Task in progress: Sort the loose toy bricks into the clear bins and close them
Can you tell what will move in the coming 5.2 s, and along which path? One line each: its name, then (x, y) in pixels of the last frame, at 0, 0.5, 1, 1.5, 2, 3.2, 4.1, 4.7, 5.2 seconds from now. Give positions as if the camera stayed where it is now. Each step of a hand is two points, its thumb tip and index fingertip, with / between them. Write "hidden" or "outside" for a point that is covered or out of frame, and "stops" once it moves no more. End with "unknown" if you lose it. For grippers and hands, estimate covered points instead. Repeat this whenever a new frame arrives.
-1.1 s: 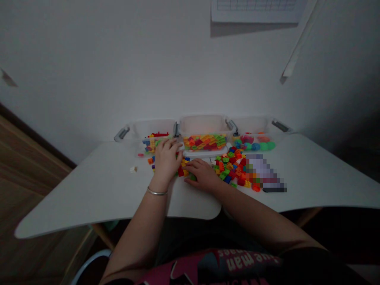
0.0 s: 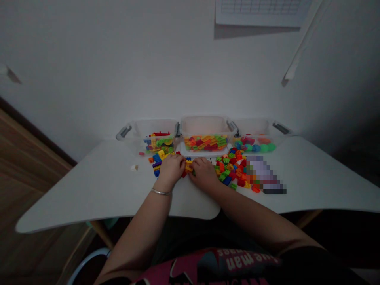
long yellow brick: (189, 166) (189, 162) (210, 137) (210, 129) hidden hidden hidden hidden hidden
long yellow brick: hidden hidden (189, 163) (189, 163) (189, 163) (189, 163) (190, 163) (191, 158) (203, 141)
small blue brick: (188, 159) (188, 159) (188, 159) (188, 159) (188, 159) (188, 159) (190, 160) (188, 155) (203, 136)
left hand: (184, 161)/(184, 162) (182, 156)/(184, 161) (183, 157)/(184, 160) (184, 160)/(186, 160) (183, 161)/(186, 160) (182, 161)/(185, 159) (183, 163)/(186, 161) (182, 162)/(184, 160) (183, 158)/(184, 151)
right hand: (189, 173)/(190, 168) (192, 164)/(191, 160) (212, 139)/(213, 136) (214, 131)/(216, 130) (213, 133)/(212, 129) (193, 165)/(192, 161) (193, 164)/(194, 162) (194, 159)/(191, 156) (208, 144)/(206, 140)

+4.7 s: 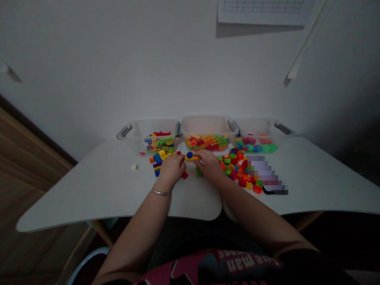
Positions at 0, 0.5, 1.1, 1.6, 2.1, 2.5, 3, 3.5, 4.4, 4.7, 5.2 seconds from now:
long yellow brick: (192, 158) (205, 141) (194, 157) (211, 129) (214, 129) hidden hidden hidden hidden hidden hidden
small blue brick: (189, 155) (205, 136) (187, 155) (183, 154) (186, 156) (188, 157) (190, 159) (192, 161) (199, 150) (219, 129) hidden
left hand: (183, 162)/(185, 160) (184, 158)/(185, 151) (187, 158)/(188, 152) (185, 157)/(184, 149) (186, 159)/(187, 153) (187, 160)/(187, 150) (190, 162)/(192, 157) (190, 164)/(194, 158) (186, 161)/(192, 155) (186, 162)/(192, 158) (187, 163)/(193, 163)
right hand: (195, 159)/(192, 156) (210, 144)/(207, 140) (195, 158)/(192, 156) (216, 132)/(214, 127) (213, 133)/(213, 134) (214, 135)/(212, 131) (194, 157)/(195, 151) (191, 164)/(190, 158) (198, 154)/(199, 148) (217, 132)/(218, 127) (218, 133)/(216, 132)

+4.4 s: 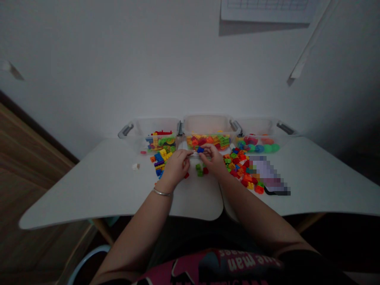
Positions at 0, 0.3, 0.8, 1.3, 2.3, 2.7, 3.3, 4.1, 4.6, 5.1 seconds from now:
small blue brick: (200, 150) (221, 128) hidden hidden hidden hidden hidden hidden hidden hidden
small green brick: (206, 165) (206, 165) (206, 165) (206, 165) (207, 164) (211, 148) (221, 128) hidden hidden hidden
left hand: (187, 161)/(193, 154) (187, 161)/(193, 157) (188, 162)/(194, 162) (192, 165)/(197, 165) (190, 164)/(195, 164) (190, 164)/(195, 164) (190, 164)/(195, 164) (189, 166)/(194, 165) (191, 167)/(198, 164) (191, 168)/(197, 168)
right hand: (199, 153)/(201, 147) (219, 131)/(220, 126) (220, 132)/(217, 132) (207, 149)/(206, 141) (206, 165)/(204, 159) (210, 149)/(208, 145) (220, 132)/(217, 128) (211, 147)/(209, 139) (204, 172)/(200, 163) (205, 170)/(203, 168)

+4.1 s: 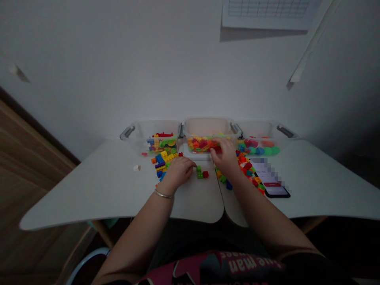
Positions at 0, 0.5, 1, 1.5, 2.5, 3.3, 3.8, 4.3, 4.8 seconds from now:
small red brick: (205, 174) (205, 174) (206, 170) (208, 157) (226, 131) hidden hidden hidden hidden
small green brick: (199, 169) (199, 169) (199, 169) (198, 169) (197, 169) (195, 165) (194, 159) (196, 162) (212, 146)
small green brick: (200, 175) (200, 175) (200, 175) (199, 174) (196, 173) (195, 168) (194, 163) stops
left hand: (191, 168)/(196, 168) (192, 169)/(199, 167) (193, 170)/(199, 171) (202, 178)/(205, 174) (195, 175)/(200, 169) (194, 169)/(198, 159) (194, 165)/(195, 153) (196, 166)/(196, 158) (194, 164)/(194, 161)
right hand: (212, 149)/(210, 142) (206, 174)/(201, 166) (207, 172)/(204, 170) (210, 159)/(207, 153) (229, 134)/(228, 128) (215, 149)/(216, 139) (195, 163)/(198, 160) (196, 164)/(197, 160) (211, 149)/(213, 146)

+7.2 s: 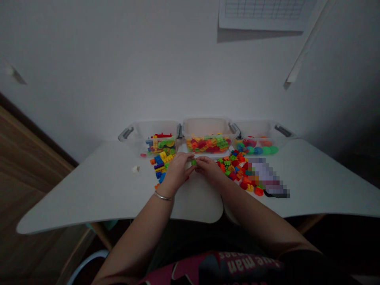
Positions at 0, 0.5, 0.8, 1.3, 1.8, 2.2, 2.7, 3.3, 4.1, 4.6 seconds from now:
small green brick: (194, 162) (221, 130) (214, 133) hidden hidden hidden hidden hidden hidden hidden
small orange brick: hidden hidden hidden hidden (196, 163) (196, 163) (198, 164) (200, 165) (226, 131) hidden
left hand: (193, 166)/(194, 156) (189, 163)/(190, 157) (184, 163)/(183, 156) (187, 166)/(181, 156) (190, 168)/(191, 161) (196, 181)/(196, 158) (196, 178)/(195, 158) (193, 172)/(189, 162) (191, 169)/(191, 165) (191, 169)/(191, 165)
right hand: (194, 160)/(197, 161) (222, 133)/(218, 130) (211, 141)/(208, 132) (208, 146)/(207, 133) (199, 161)/(193, 153) (201, 166)/(194, 161) (201, 166)/(198, 164) (200, 165)/(200, 166) (227, 138)/(223, 132) (216, 145)/(217, 132)

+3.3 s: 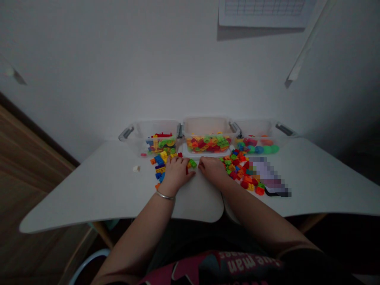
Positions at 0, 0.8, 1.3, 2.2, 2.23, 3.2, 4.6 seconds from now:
small orange brick: (201, 164) (226, 130) hidden hidden hidden hidden hidden
lime green brick: (192, 164) (192, 164) (192, 164) (194, 167) (194, 167) (200, 153) hidden
right hand: (201, 164)/(201, 165) (228, 137)/(224, 131) (217, 144)/(217, 131) (197, 166)/(198, 163) (196, 167)/(198, 164) (203, 157)/(201, 151) (207, 145)/(205, 135)

